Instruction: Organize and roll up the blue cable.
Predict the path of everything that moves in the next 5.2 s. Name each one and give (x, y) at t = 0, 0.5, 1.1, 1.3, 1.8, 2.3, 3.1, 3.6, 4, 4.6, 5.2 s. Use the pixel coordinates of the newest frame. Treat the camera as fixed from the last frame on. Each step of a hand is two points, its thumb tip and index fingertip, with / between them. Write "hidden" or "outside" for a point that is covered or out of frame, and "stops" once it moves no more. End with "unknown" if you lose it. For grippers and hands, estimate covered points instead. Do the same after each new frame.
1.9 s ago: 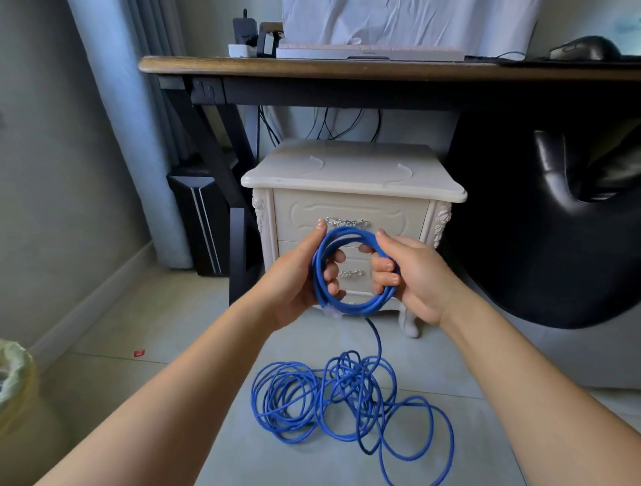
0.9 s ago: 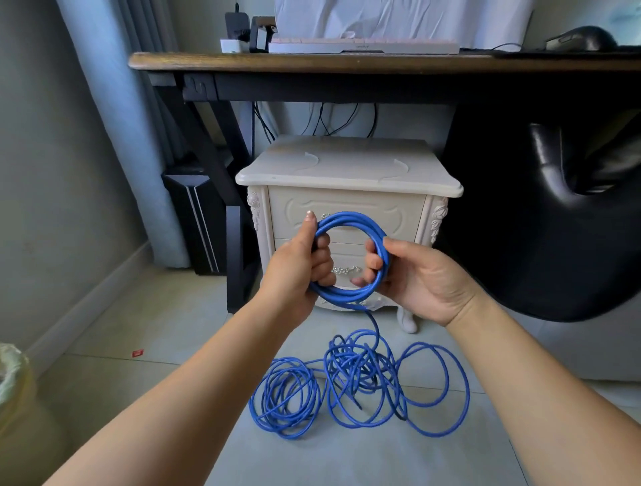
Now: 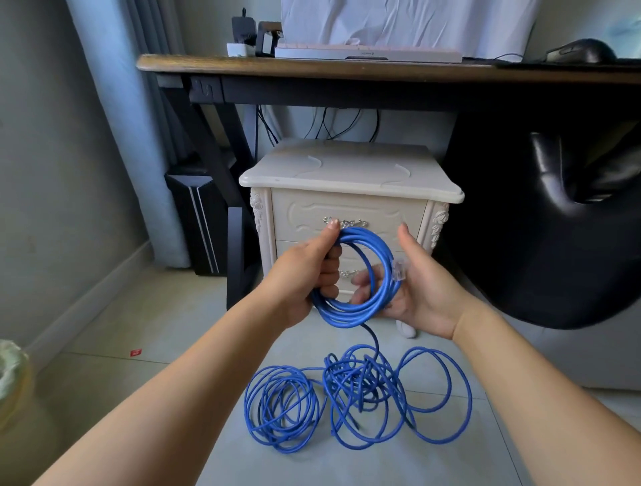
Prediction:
long blue ethernet cable: (351, 318) (342, 301) (346, 292) (355, 290) (356, 345) (345, 313) (366, 318) (385, 353) (390, 351) (360, 339) (365, 336)
left hand: (337, 221)/(327, 254) (320, 212)/(314, 245) (302, 207)/(308, 242) (314, 214)/(318, 247) (369, 254)/(357, 284) (335, 224)/(326, 252) (354, 233)/(354, 263) (389, 346)/(386, 322) (388, 348)/(378, 326) (363, 304)/(364, 302) (374, 282)/(362, 270)
right hand: (391, 228)/(353, 284) (383, 248)/(377, 251) (359, 259)/(346, 252) (373, 235)/(359, 237) (347, 276)/(343, 236) (372, 260)/(363, 282) (370, 254)/(368, 255) (403, 241)/(407, 241) (423, 240)/(430, 242) (436, 225)/(432, 225) (445, 239)/(440, 241)

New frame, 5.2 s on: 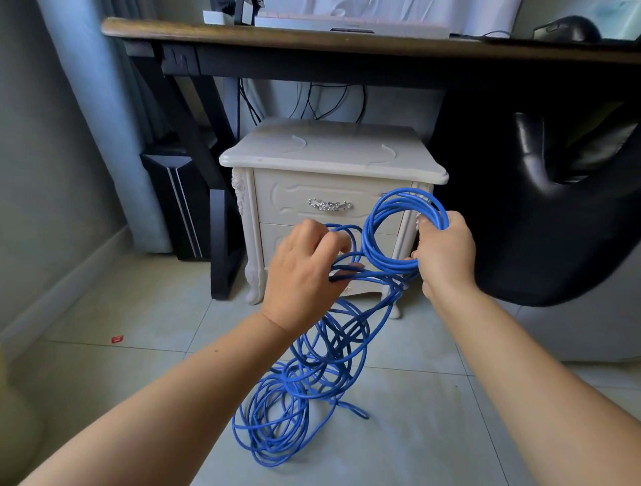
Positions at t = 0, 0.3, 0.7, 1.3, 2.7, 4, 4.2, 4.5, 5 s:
long blue ethernet cable: (348, 316) (344, 315) (335, 306) (329, 325) (319, 307) (319, 282) (320, 279) (332, 289) (357, 296)
left hand: (356, 261)/(345, 249) (345, 255)/(314, 274) (338, 234)/(348, 253) (335, 238)/(344, 267) (310, 228)/(306, 251) (298, 194)/(294, 230) (288, 188)/(289, 227) (306, 197)/(306, 238) (342, 314)/(344, 282)
right hand: (428, 218)/(423, 221) (424, 214)/(415, 211) (401, 220)/(394, 221) (361, 263)/(353, 266) (328, 272)/(328, 271) (343, 265)/(339, 280) (358, 236)/(345, 247) (337, 239)/(333, 249) (380, 220)/(376, 225)

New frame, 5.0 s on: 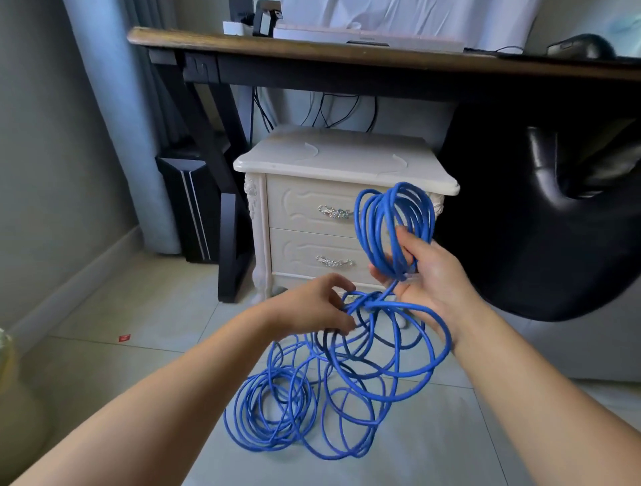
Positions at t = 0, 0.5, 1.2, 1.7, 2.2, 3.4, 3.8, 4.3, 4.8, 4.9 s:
long blue ethernet cable: (369, 304) (371, 299) (382, 287) (393, 293) (395, 286) (366, 304) (372, 305) (367, 320) (354, 319) (351, 322)
left hand: (353, 321)/(355, 289) (349, 289)/(342, 292) (363, 279)/(352, 287) (342, 283)/(347, 267) (355, 273)/(358, 282) (333, 257)/(366, 256) (362, 274)/(376, 248) (377, 282)/(388, 253) (337, 263)/(340, 265) (337, 266)/(344, 267)
right hand: (394, 229)/(390, 234) (423, 231)/(425, 238) (445, 232)/(438, 238) (440, 236)/(435, 239) (442, 229)/(436, 236) (424, 255)/(413, 239) (422, 253)/(413, 242) (397, 273)/(386, 260) (350, 270)/(335, 259) (333, 272)/(335, 262)

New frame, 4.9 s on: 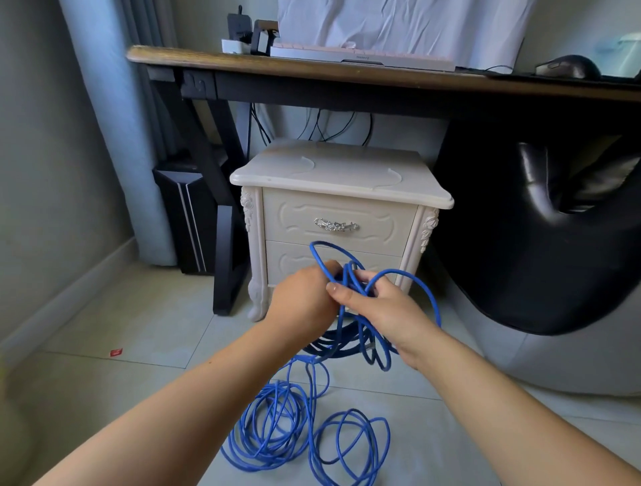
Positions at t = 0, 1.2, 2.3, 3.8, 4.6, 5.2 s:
long blue ethernet cable: (346, 339) (325, 323) (341, 307) (320, 295) (316, 310) (334, 333)
left hand: (332, 281)/(338, 282) (309, 254)/(320, 254) (309, 233)/(316, 263) (291, 249)/(300, 257) (293, 248)/(294, 258) (324, 260)/(333, 267)
right hand: (327, 288)/(330, 277) (327, 281)/(336, 266) (375, 252)/(355, 252) (362, 286)/(362, 269) (371, 252)/(351, 245) (347, 276)/(350, 266)

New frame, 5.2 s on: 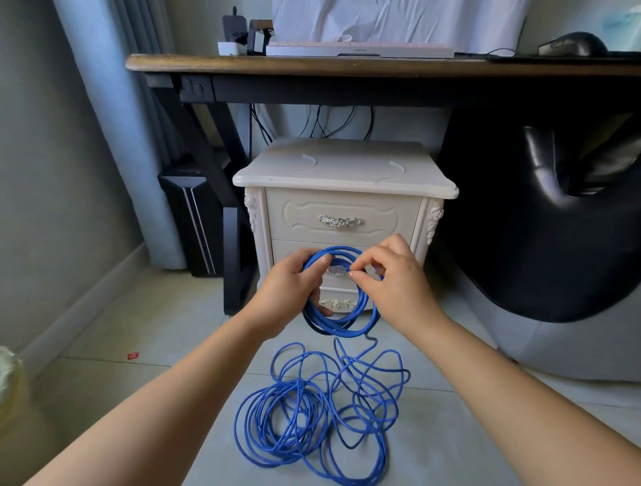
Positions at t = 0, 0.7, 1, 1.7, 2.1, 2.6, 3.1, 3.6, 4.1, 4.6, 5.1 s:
long blue ethernet cable: (340, 329) (350, 335) (346, 339) (337, 309) (347, 320) (345, 333) (323, 282) (351, 280) (347, 327) (338, 321) (337, 310)
left hand: (327, 256)/(337, 262) (341, 282)/(337, 265) (341, 275)/(342, 270) (318, 254)/(323, 257) (343, 256)/(345, 260) (342, 238)/(326, 271) (276, 211)/(295, 246) (305, 228)/(338, 261) (361, 262)/(349, 262) (336, 236)/(338, 255) (314, 221)/(325, 246)
right hand: (351, 271)/(353, 261) (347, 268)/(355, 270) (339, 271)/(350, 268) (359, 258)/(351, 271) (358, 249)/(350, 257) (341, 256)/(342, 245) (345, 265)/(335, 266) (375, 240)/(359, 240) (351, 260)/(341, 257) (352, 284)/(339, 254) (354, 260)/(345, 266)

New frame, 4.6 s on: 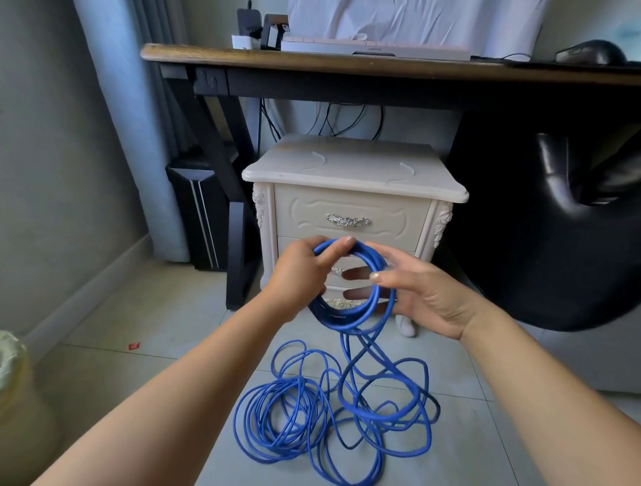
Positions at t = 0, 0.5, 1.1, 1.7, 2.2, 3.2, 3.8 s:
long blue ethernet cable: (348, 321) (347, 309) (349, 312) (368, 315) (356, 317) (385, 291) (400, 296)
left hand: (349, 236)/(349, 255) (327, 219)/(337, 245) (339, 224)/(339, 249) (359, 255)/(352, 260) (360, 243)/(351, 257) (397, 330)/(414, 295) (382, 285)/(383, 229)
right hand: (365, 284)/(350, 253) (368, 260)/(357, 265) (365, 254)/(361, 266) (370, 254)/(377, 258) (360, 274)/(361, 261) (400, 232)/(403, 244) (436, 255)/(431, 263)

